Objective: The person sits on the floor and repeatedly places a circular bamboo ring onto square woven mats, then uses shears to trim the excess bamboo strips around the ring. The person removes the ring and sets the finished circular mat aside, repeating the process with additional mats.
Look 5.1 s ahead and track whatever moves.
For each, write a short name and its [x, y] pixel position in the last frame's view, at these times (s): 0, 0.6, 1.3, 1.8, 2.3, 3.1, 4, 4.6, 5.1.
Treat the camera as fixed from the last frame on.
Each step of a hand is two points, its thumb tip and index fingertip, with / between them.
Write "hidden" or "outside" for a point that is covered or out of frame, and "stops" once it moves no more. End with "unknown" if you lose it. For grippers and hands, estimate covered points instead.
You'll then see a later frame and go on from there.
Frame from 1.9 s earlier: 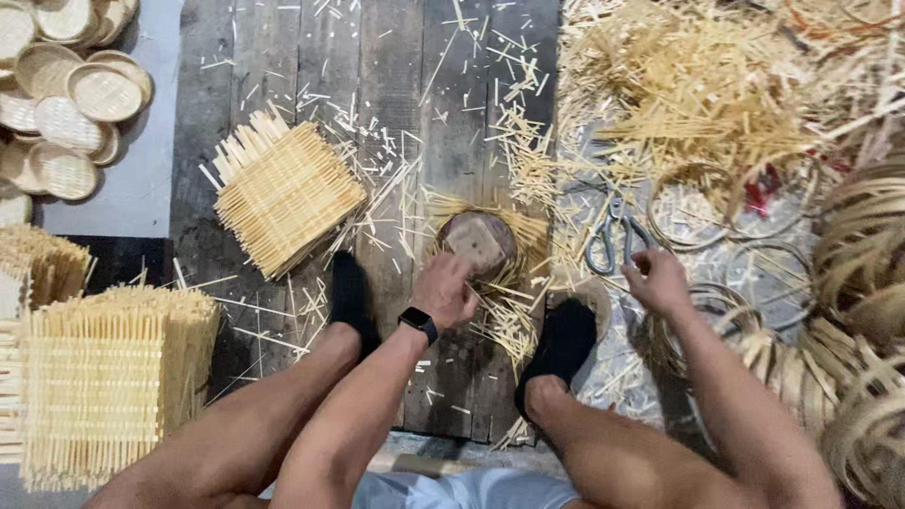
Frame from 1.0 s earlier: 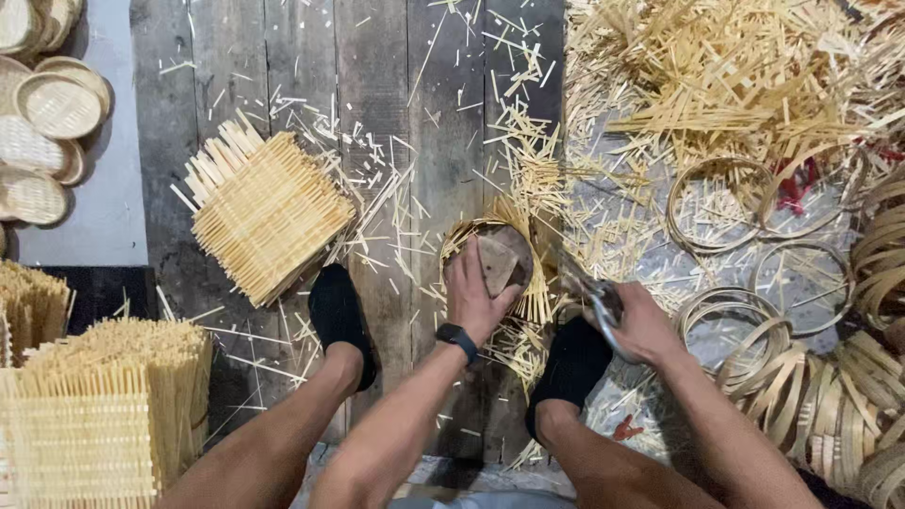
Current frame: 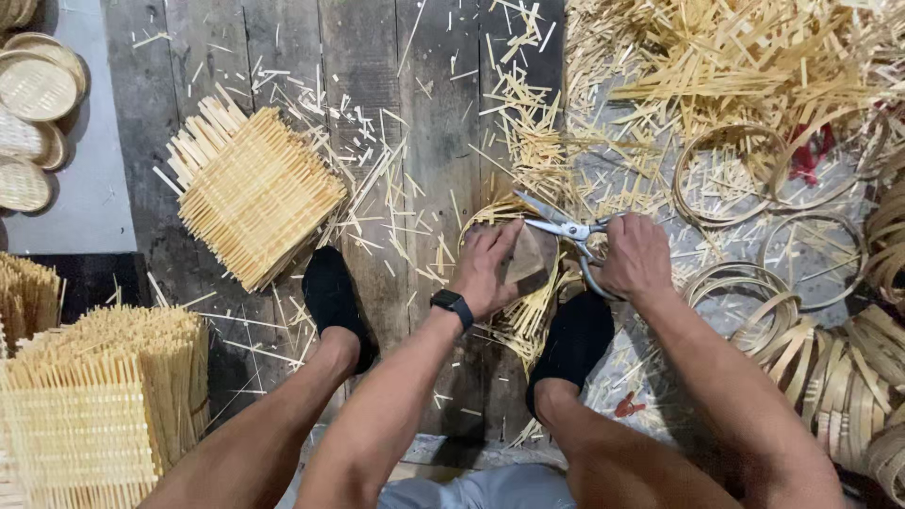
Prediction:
large metal shears: [577, 235] [584, 237] [577, 226] [573, 230] [569, 229] [571, 234] [654, 196] stops
round wooden mold with block handle: [519, 254] [510, 250] [517, 252] [512, 255] [507, 253] [499, 253] [507, 269] stops
left hand: [520, 287]/[519, 218] [532, 279]/[519, 224] [515, 293]/[533, 234] [530, 288]/[512, 216] [510, 286]/[499, 218] [516, 294]/[524, 240] [498, 221]/[495, 215] [458, 230]/[452, 238] [463, 261]/[457, 254]
right hand: [595, 257]/[625, 236] [603, 249]/[620, 236] [610, 241]/[623, 228] [598, 256]/[624, 232] [601, 247]/[622, 236] [592, 246]/[614, 228] [579, 247]/[591, 237] [551, 278]/[563, 285] [551, 275]/[556, 276]

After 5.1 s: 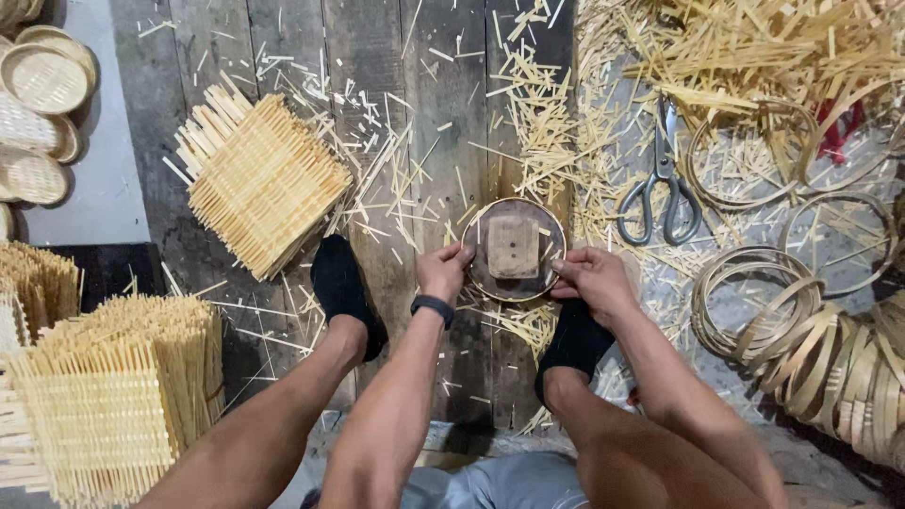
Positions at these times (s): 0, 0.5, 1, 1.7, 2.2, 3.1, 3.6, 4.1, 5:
round wooden mold with block handle: [512, 249] [507, 239] [521, 252] [597, 265] [523, 261] [534, 231] [499, 227] stops
round woven bamboo tray with rim: [512, 250] [506, 241] [505, 233] [470, 250] hidden hidden hidden hidden hidden
left hand: [468, 247]/[463, 240] [481, 267]/[487, 268] [498, 225]/[495, 210] [429, 237]/[421, 242] [497, 232]/[499, 225] [339, 223]/[293, 183] [265, 203]/[262, 193] [266, 201]/[271, 196] [272, 211]/[277, 193]
right hand: [557, 261]/[562, 262] [545, 269]/[547, 268] [520, 256]/[521, 247] [630, 263]/[599, 252] [568, 256]/[541, 247] [571, 246]/[566, 260] [573, 251]/[555, 260] [585, 246]/[561, 258] [592, 253]/[572, 267]

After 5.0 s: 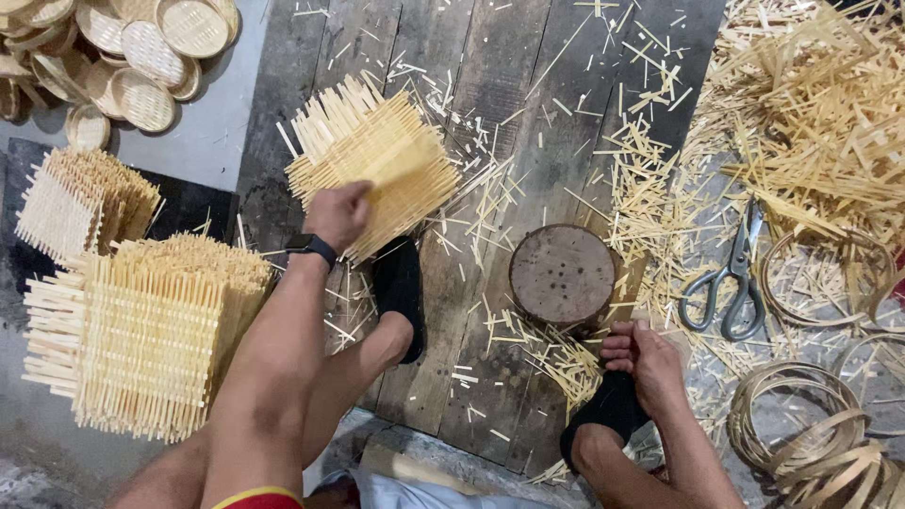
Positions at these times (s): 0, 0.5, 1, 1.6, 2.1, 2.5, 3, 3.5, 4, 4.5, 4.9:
woven bamboo mat: [379, 167] [575, 270] [560, 267] [579, 281] [579, 281] [579, 281] [579, 281] [579, 281] [579, 281] [579, 281] [572, 273]
thin bamboo ring: outside outside outside outside [681, 371] [663, 483] [660, 445] [612, 341] [581, 293] [566, 277] [571, 276]
left hand: [364, 198]/[372, 183] [514, 349]/[544, 321] [502, 260]/[498, 248] [481, 241]/[453, 212] [674, 281]/[685, 291] [643, 279]/[653, 371] [620, 266]/[627, 333] [583, 249]/[571, 266] [531, 237]/[527, 239] [520, 253]/[516, 241] [524, 258]/[516, 245]
right hand: [641, 321]/[615, 329] [614, 288]/[616, 277] [599, 286]/[618, 278] [882, 316]/[889, 318] [724, 450]/[747, 388] [652, 401]/[659, 387] [638, 340]/[652, 335] [707, 305]/[695, 329] [641, 304]/[648, 293] [625, 283]/[632, 277] [628, 277]/[637, 273]

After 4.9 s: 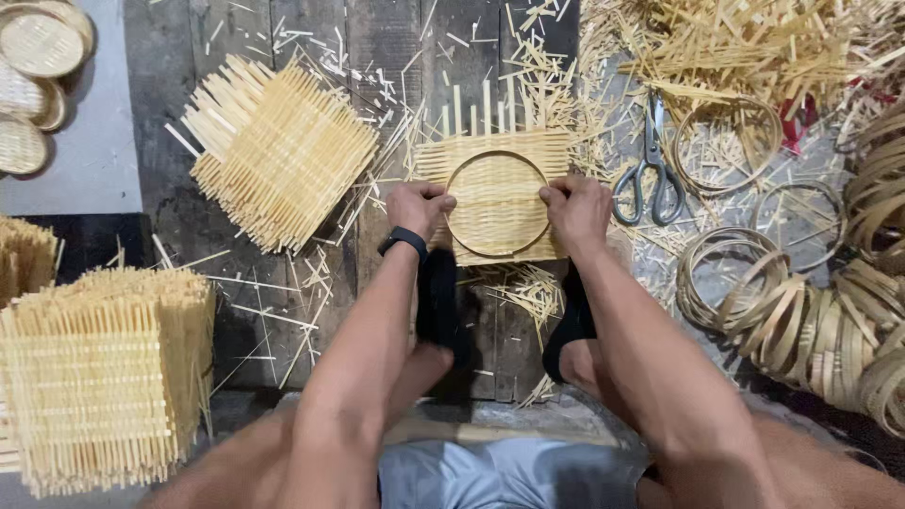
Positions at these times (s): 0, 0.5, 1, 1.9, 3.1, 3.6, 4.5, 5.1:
large metal shears: [652, 161] [652, 161] [652, 161] [652, 161] [609, 209] [610, 234] [570, 226] [566, 225]
round wooden mold with block handle: hidden hidden hidden hidden [494, 191] [494, 207] [504, 212] [504, 222]
woven bamboo mat: [496, 197] [494, 192] [501, 175] [496, 210] [502, 184] [501, 200] [510, 204] [511, 211]
thin bamboo ring: [498, 204] [497, 204] [503, 199] [495, 218] [493, 192] [492, 207] [502, 212] [501, 221]
left hand: [451, 200]/[440, 190] [448, 204]/[440, 197] [491, 154]/[488, 147] [489, 163]/[486, 171] [514, 227]/[494, 164] [513, 246]/[473, 184] [500, 243]/[500, 187] [503, 248]/[512, 188]
right hand: [547, 190]/[554, 184] [544, 188]/[550, 186] [479, 252]/[478, 188] [505, 172]/[504, 179] [603, 233]/[606, 227] [586, 229]/[576, 244] [575, 237]/[604, 221] [575, 229]/[597, 217]

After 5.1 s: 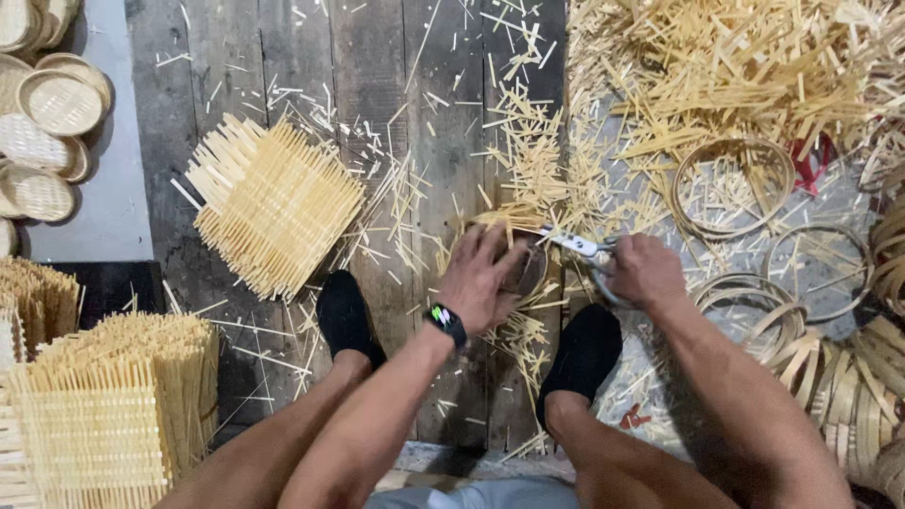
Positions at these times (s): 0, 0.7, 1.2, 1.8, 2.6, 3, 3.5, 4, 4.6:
large metal shears: [591, 252] [581, 244] [585, 244] [576, 244] [575, 234] [577, 238] [582, 241] [718, 265] [667, 227]
round wooden mold with block handle: [509, 264] [517, 262] [512, 262] [514, 266] [509, 262] [499, 259] [498, 257] [486, 254] [488, 253]
woven bamboo mat: [509, 262] [514, 259] [509, 259] [510, 262] [506, 259] [499, 258] [498, 257] [486, 254] [488, 253]
thin bamboo ring: [506, 264] [514, 261] [509, 259] [509, 262] [506, 259] [499, 258] [498, 257] [486, 254] [488, 253]
left hand: [510, 290]/[516, 230] [512, 301]/[515, 232] [514, 296]/[497, 234] [490, 297]/[521, 241] [500, 297]/[515, 228] [516, 299]/[516, 230] [509, 299]/[525, 232] [524, 281]/[471, 223] [520, 283]/[472, 223]
right hand: [596, 262]/[622, 248] [603, 259]/[619, 243] [606, 251]/[622, 246] [615, 258]/[619, 239] [615, 253]/[621, 236] [614, 258]/[624, 238] [601, 248]/[614, 242] [693, 276]/[708, 284] [637, 222]/[640, 231]

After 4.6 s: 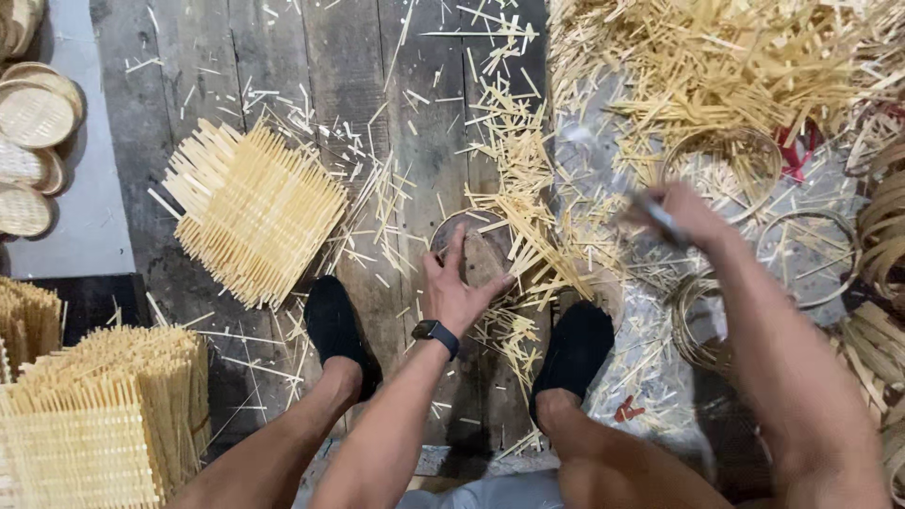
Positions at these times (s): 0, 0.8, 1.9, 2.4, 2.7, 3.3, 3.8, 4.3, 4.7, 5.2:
large metal shears: [656, 216] [622, 192] stops
round wooden mold with block handle: [474, 252] [478, 272] [494, 282] [493, 262] [492, 256] [510, 286] [505, 292] [594, 282] [552, 273] [473, 250]
woven bamboo mat: [474, 252] [478, 267] [494, 280] [493, 262] [492, 256] [503, 267] [484, 261] [470, 232] hidden hidden
thin bamboo ring: [474, 252] [478, 267] [494, 280] [493, 262] [492, 256] [503, 270] [485, 263] [470, 232] hidden hidden
left hand: [508, 280]/[456, 221] [480, 231]/[475, 216] [456, 267]/[449, 263] [481, 301]/[481, 292] [478, 295]/[471, 287] [476, 257]/[480, 244] [439, 237]/[450, 234] [427, 254]/[425, 252] [496, 232]/[499, 252] [343, 238]/[302, 205]
right hand: [627, 211]/[630, 220] [574, 244]/[596, 224] [531, 288]/[542, 290] [528, 292]/[529, 294] [526, 287]/[528, 291] [511, 278]/[510, 278] [523, 281]/[516, 280] [626, 269]/[610, 261] [585, 267]/[561, 252] [522, 270]/[517, 266]

